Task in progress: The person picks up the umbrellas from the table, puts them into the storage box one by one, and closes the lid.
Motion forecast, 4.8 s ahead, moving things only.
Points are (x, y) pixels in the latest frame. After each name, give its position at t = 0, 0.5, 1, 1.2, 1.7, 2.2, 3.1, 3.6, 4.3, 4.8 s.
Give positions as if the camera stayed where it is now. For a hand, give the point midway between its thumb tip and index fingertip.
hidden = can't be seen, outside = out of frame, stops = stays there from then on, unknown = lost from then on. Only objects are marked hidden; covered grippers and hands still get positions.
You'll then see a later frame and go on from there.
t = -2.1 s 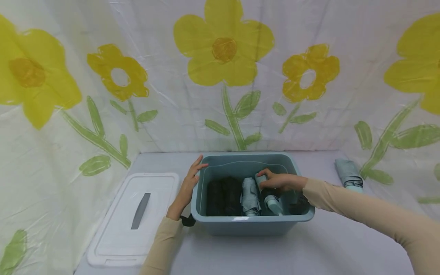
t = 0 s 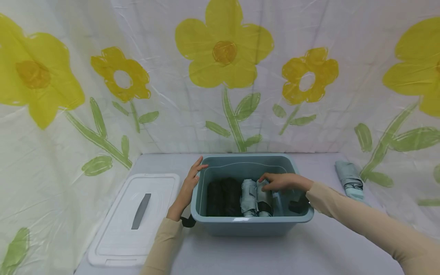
right hand: (257, 186) (258, 170) (270, 152) (279, 148) (296, 151) (314, 153) (331, 160) (331, 165) (334, 171) (338, 174)

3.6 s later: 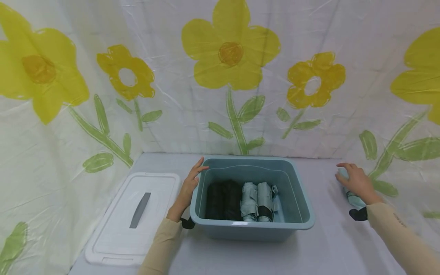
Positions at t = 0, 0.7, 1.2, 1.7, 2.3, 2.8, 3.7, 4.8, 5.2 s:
light blue folded umbrella with wrist strap: (351, 189) (351, 189) (351, 187) (351, 187) (351, 191) (351, 193) (348, 188) (329, 180) (324, 180)
right hand: (334, 171) (338, 177) (341, 181) (343, 181) (340, 184) (339, 185) (332, 180) (318, 170) (314, 169)

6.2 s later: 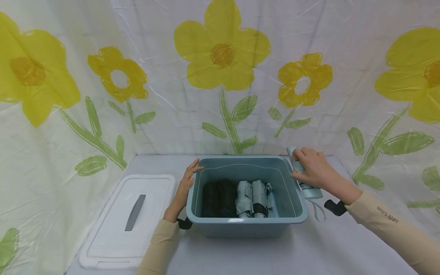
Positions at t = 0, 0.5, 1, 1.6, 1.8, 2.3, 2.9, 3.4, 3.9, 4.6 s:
light blue folded umbrella with wrist strap: (302, 173) (296, 176) (285, 181) (282, 187) (282, 188) (278, 190) (275, 193) (273, 196) stops
right hand: (293, 167) (285, 169) (272, 173) (269, 179) (269, 179) (265, 180) (262, 185) (260, 189) stops

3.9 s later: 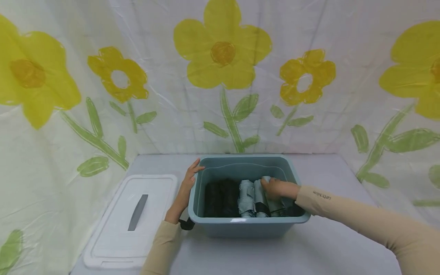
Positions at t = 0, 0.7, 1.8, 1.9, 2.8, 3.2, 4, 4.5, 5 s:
left hand: (196, 173) (194, 173) (173, 195) (168, 196) (145, 202) (146, 202) (141, 202) (138, 204) (140, 198)
right hand: (264, 192) (264, 191) (280, 173) (281, 172) (283, 168) unknown

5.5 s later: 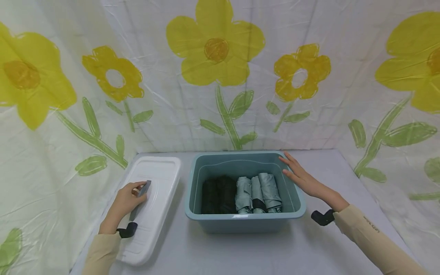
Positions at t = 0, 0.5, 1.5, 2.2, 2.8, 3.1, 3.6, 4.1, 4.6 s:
white box lid with gray handle: (139, 201) (142, 196) (151, 189) (157, 188) (167, 186) (172, 184) (181, 182) (188, 181) (200, 180)
left hand: (142, 189) (146, 185) (158, 181) (166, 180) (177, 180) (182, 179) (192, 177) (200, 177) (211, 179)

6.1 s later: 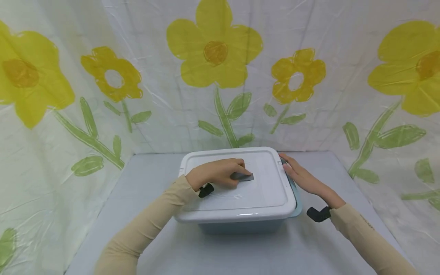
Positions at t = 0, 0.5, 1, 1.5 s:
left hand: (241, 178) (245, 178) (236, 179) (208, 173)

